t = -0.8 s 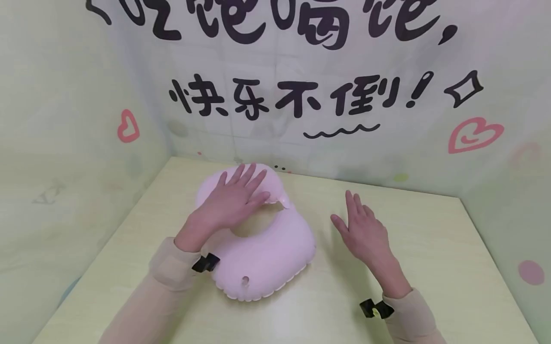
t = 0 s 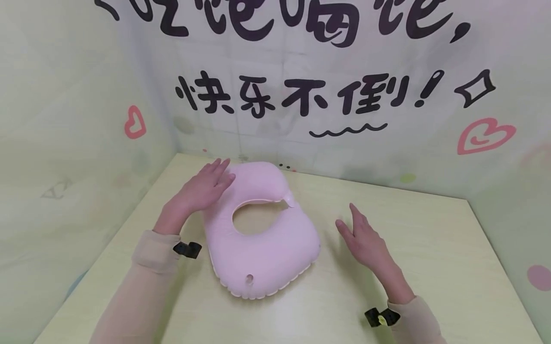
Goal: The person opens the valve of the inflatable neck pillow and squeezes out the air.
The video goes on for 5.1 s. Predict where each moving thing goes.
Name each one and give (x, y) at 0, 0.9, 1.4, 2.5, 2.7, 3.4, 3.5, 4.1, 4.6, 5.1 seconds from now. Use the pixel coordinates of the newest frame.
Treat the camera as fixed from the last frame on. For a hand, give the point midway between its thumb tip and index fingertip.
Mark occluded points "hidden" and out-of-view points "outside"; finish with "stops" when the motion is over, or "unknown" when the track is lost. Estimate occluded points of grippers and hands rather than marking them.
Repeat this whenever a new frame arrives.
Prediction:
pink inflatable neck pillow: (250, 239) (250, 239) (249, 241) (265, 245) (269, 246) (282, 247) (284, 247) (291, 245) (299, 239) (302, 237)
left hand: (223, 167) (216, 171) (215, 172) (229, 185) (232, 187) (240, 194) (239, 196) (238, 200) (239, 203) (240, 206)
right hand: (338, 212) (315, 237) (301, 245) (330, 240) (336, 240) (351, 234) (352, 233) (355, 222) (356, 211) (357, 206)

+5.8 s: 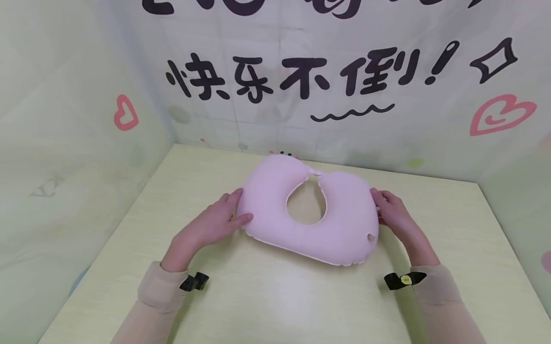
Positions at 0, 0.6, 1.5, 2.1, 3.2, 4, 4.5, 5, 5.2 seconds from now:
left hand: (239, 201) (240, 208) (252, 189) (281, 191) unknown
right hand: (362, 192) (361, 185) (389, 182) (372, 214) (376, 220) (376, 219) (377, 218) stops

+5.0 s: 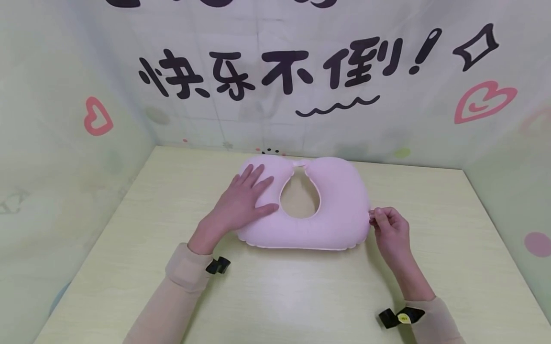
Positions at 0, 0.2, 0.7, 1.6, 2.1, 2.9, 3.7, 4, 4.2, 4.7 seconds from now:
right hand: (368, 211) (368, 210) (367, 212) (371, 213) (375, 210) (362, 178) (328, 163) (322, 162) (321, 163) (317, 167)

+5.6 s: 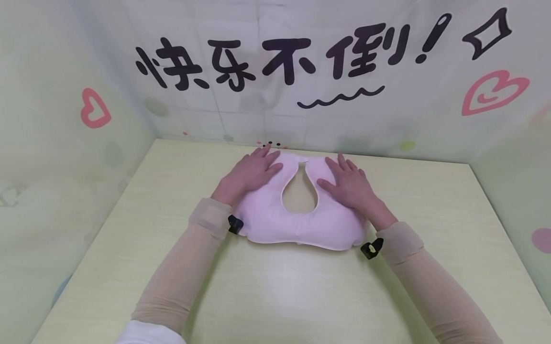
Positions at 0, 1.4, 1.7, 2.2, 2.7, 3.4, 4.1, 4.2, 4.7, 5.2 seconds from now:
left hand: (272, 158) (272, 158) (276, 148) (277, 161) (277, 168) unknown
right hand: (316, 169) (316, 172) (323, 162) (320, 172) (314, 181) (311, 185) (310, 187) unknown

